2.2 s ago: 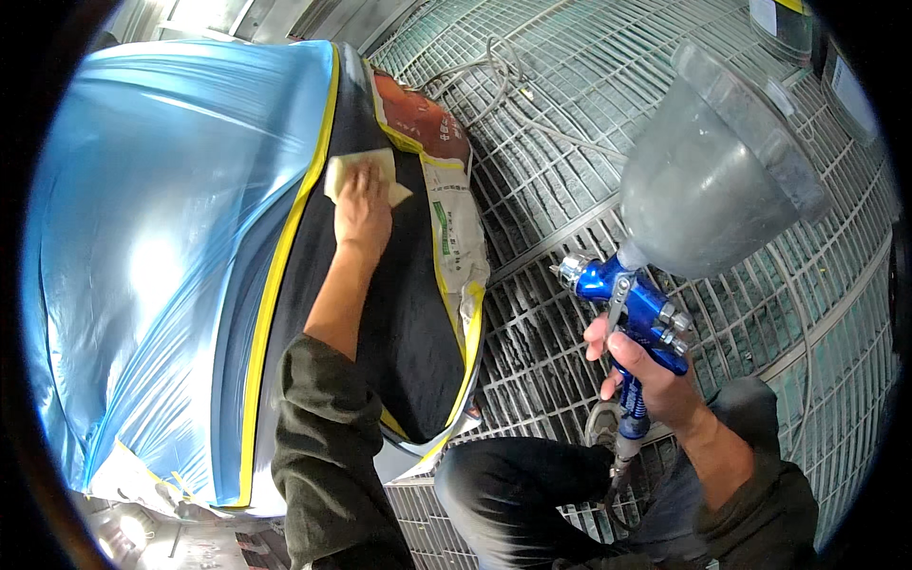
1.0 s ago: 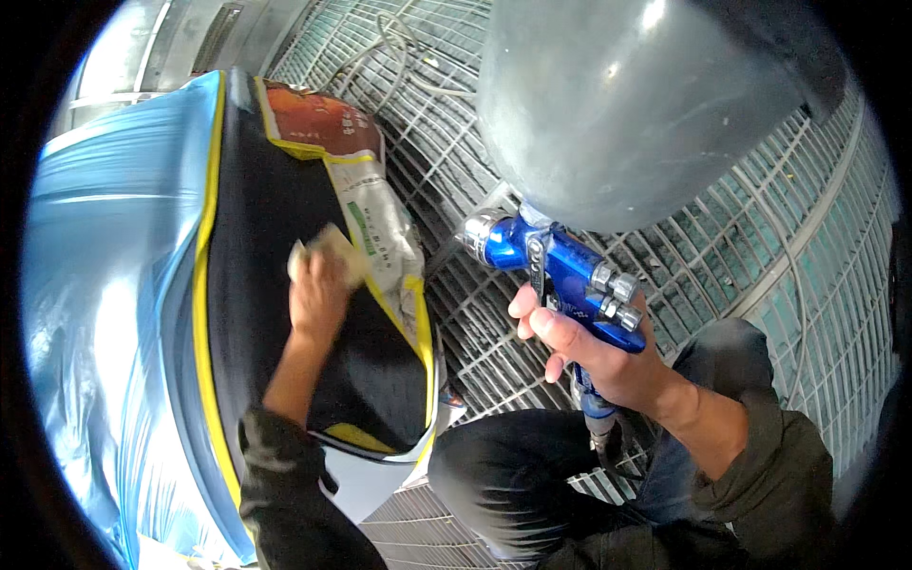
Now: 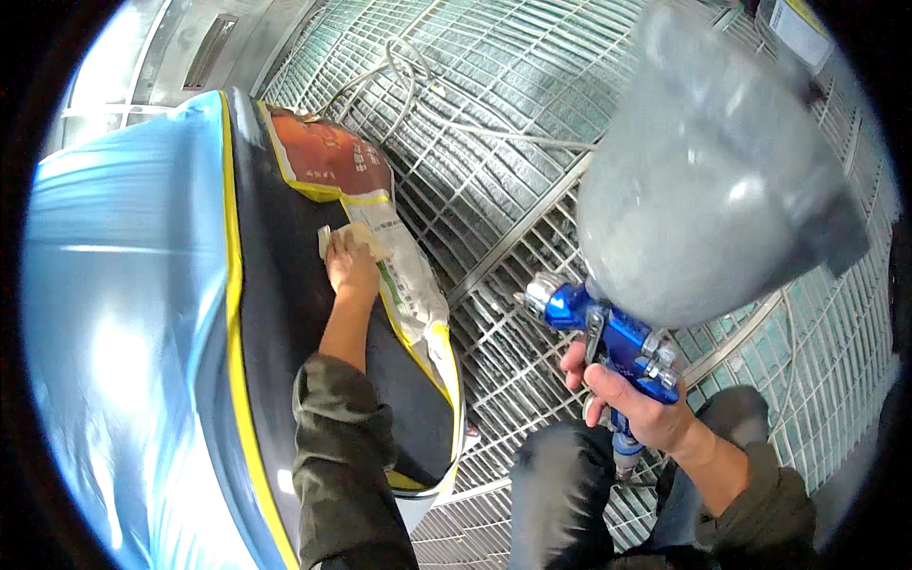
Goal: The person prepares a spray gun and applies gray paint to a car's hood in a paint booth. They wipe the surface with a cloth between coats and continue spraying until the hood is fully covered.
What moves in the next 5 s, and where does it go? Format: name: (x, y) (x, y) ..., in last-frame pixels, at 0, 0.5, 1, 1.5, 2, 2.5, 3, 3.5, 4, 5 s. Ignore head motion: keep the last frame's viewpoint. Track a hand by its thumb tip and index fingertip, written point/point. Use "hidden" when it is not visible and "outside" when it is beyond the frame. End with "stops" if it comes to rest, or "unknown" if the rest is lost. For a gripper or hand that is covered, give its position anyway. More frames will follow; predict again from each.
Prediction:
pale yellow wiping cloth: (352, 239) (291, 214) (277, 206) (262, 130) (241, 105) (240, 109) (220, 111) (196, 135) (194, 147) (241, 163)
blue spray gun with gray cup: (641, 278) (601, 186) (447, 69) (364, 11) outside outside (252, 14) (250, 33) (246, 51) (229, 66)
left hand: (365, 261)/(356, 248) (299, 232)/(300, 226) (280, 224)/(289, 216) (264, 136)/(270, 134) (246, 108)/(250, 107) (243, 104)/(247, 105) (223, 109)/(222, 109) (204, 130)/(200, 132) (197, 141)/(197, 146) (244, 153)/(246, 163)
right hand: (586, 374)/(573, 361) (484, 275)/(473, 280) (424, 87)/(426, 99) (326, 27)/(332, 34) (291, 5)/(292, 12) outside (240, 19)/(241, 24) (241, 30)/(243, 35) (236, 49)/(237, 54) (220, 75)/(223, 78)

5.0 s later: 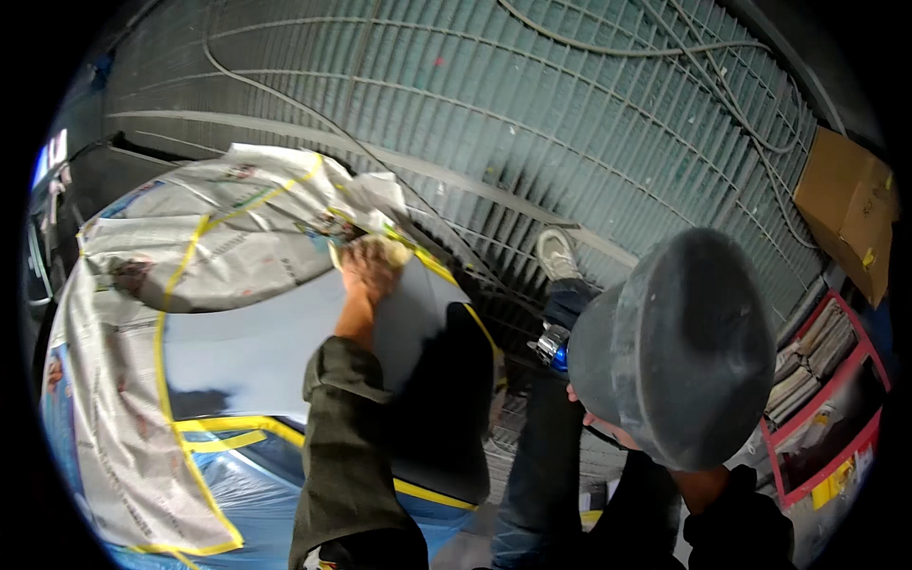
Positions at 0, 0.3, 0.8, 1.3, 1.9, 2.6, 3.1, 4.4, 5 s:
pale yellow wiping cloth: (375, 252) (444, 294) (429, 416) (428, 375) (478, 463) (446, 313) (485, 351) (461, 452) (418, 407)
blue spray gun with gray cup: (641, 356) (648, 340) (654, 421) (624, 448) (622, 452) (647, 429) (657, 421) (551, 412) (537, 352)
left hand: (398, 269)/(382, 246) (449, 321)/(447, 297) (448, 441)/(447, 415) (443, 398)/(443, 374) (490, 473)/(486, 456) (464, 331)/(448, 311) (491, 372)/(494, 352) (472, 469)/(467, 471) (451, 397)/(438, 397)
right hand: (585, 402)/(576, 377) (598, 410)/(590, 391) (619, 484)/(609, 470) (605, 491)/(597, 483) (603, 487)/(596, 480) (620, 458)/(615, 440) (628, 453)/(621, 439) (581, 446)/(589, 408) (565, 389)/(557, 371)

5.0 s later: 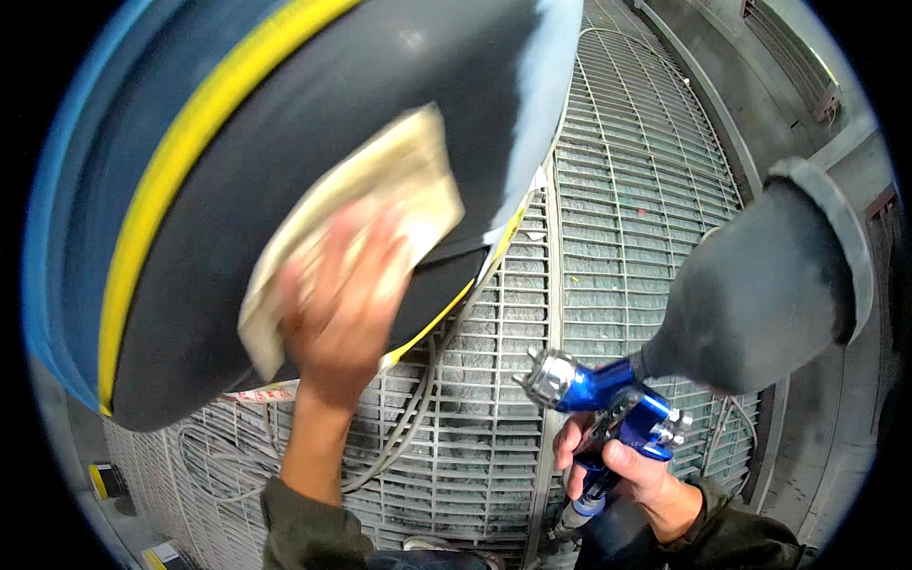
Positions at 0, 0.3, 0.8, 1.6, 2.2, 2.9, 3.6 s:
pale yellow wiping cloth: (363, 199) (476, 259) (380, 381) (173, 394) (364, 448) (611, 478) (742, 375)
blue spray gun with gray cup: (684, 342) (709, 352) (695, 390) (587, 517) (733, 323) hidden (751, 77)
long gray air hose: (413, 406) (413, 406) (413, 406) (413, 406) (413, 406) (762, 243) (746, 333)
left hand: (390, 274)/(400, 239) (467, 296)/(483, 273) (391, 416)/(393, 395) (175, 394)/(175, 378) (340, 481)/(341, 457) (583, 450)/(570, 454) (751, 339)/(757, 337)
right hand: (614, 448)/(568, 433) (636, 443)/(594, 406) (619, 467)/(588, 435) (524, 556)/(523, 508) (641, 446)/(606, 391) unknown

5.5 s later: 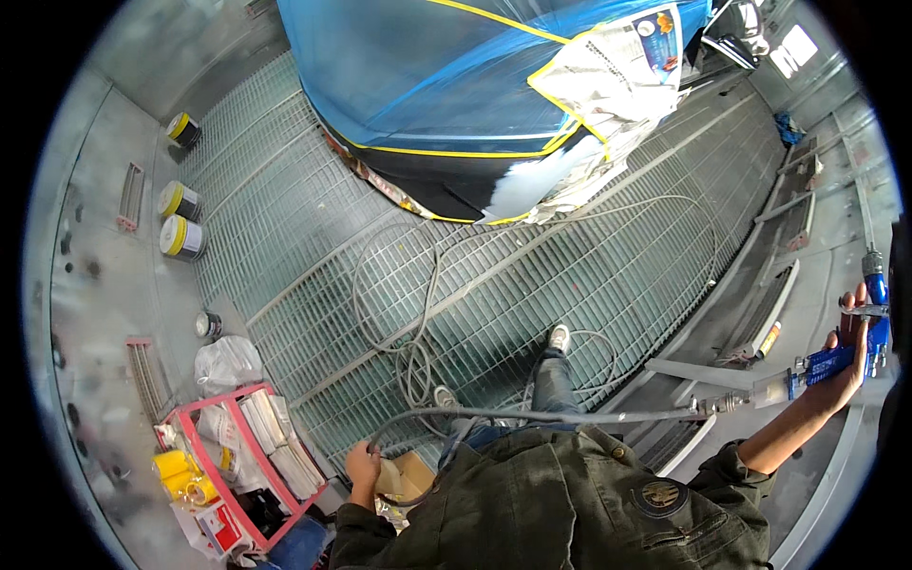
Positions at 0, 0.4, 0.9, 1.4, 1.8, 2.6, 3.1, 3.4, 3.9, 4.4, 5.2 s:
pale yellow wiping cloth: (388, 477) (462, 492) (466, 431) hidden hidden (316, 522) (208, 549) (343, 425) (462, 363) (500, 405) (607, 365)
blue spray gun with gray cup: (872, 321) (828, 207) (800, 136) (734, 144) (702, 155) hidden (831, 159) (781, 133) (717, 203) hidden hidden
long gray air hose: (513, 415) (541, 352) (483, 264) (619, 177) (574, 171) (601, 424) (510, 435) (519, 275) (695, 296) (644, 170) (791, 382)
left hand: (377, 452)/(369, 449) (438, 460)/(425, 465) (425, 414)/(424, 433) (695, 227)/(678, 230) (679, 345)/(655, 330) (294, 523)/(300, 512) (178, 545)/(172, 536) (300, 383)/(276, 389) (563, 307)/(552, 314) (491, 375)/(490, 373) (609, 341)/(604, 346)
right hand: (866, 323)/(869, 296) (829, 187)/(826, 169) (796, 126)/(786, 109) (729, 205)/(711, 196) (662, 249)/(667, 206) unknown

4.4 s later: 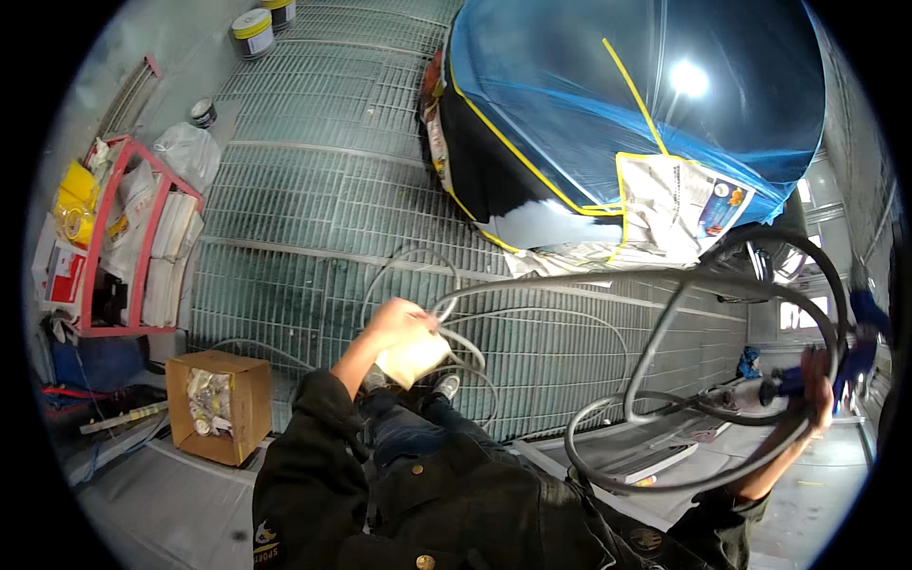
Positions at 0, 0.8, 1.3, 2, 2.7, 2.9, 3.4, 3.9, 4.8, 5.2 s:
pale yellow wiping cloth: (415, 356) (501, 406) (503, 282) (194, 161) (266, 319) (267, 323) (271, 294) (414, 411) (384, 340) (403, 295)
blue spray gun with gray cup: (862, 349) hidden (821, 507) (811, 491) (835, 450) (836, 455) (807, 455) (828, 439) (708, 384) (631, 404)
long gray air hose: (641, 275) (664, 499) (619, 448) (625, 316) (683, 415) (687, 355) (662, 315) (596, 304) (548, 266) (551, 275)
left hand: (430, 322)/(427, 322) (517, 385)/(508, 389) (518, 262)/(521, 261) (191, 152)/(200, 145) (254, 288)/(262, 295) (253, 293)/(263, 297) (265, 254)/(269, 252) (438, 377)/(437, 368) (398, 309)/(391, 315) (408, 277)/(404, 276)

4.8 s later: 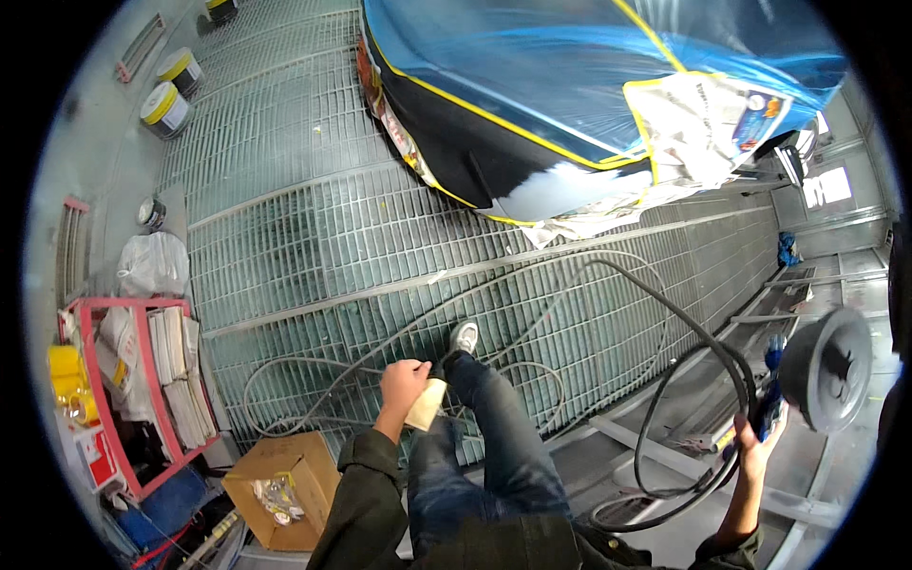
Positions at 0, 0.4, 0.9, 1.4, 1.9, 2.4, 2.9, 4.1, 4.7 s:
pale yellow wiping cloth: (426, 403) (431, 317) (427, 307) (402, 337) (223, 355) (90, 308) (97, 328) hidden hidden
blue spray gun with gray cup: (801, 373) (714, 386) (704, 377) (665, 361) (562, 333) (405, 347) (464, 368) (577, 464) (626, 441)
long gray air hose: (591, 261) (584, 241) (601, 241) (602, 286) (398, 302) (334, 297) (376, 288) (526, 284) (581, 285)
left hand: (429, 364)/(424, 370) (429, 295)/(425, 295) (425, 289)/(421, 294) (389, 322)/(385, 319) (205, 334)/(205, 339) (81, 292)/(85, 296) (90, 309)/(88, 318) (259, 450)/(258, 458) (302, 431)/(298, 438)
right hand: (740, 422)/(771, 393) (663, 410)/(676, 407) (645, 405)/(656, 405) (602, 370)/(613, 373) (537, 402)/(549, 390) (388, 413)/(412, 371) (447, 436)/(449, 418) (520, 468)/(611, 413) (577, 451)/(652, 404)

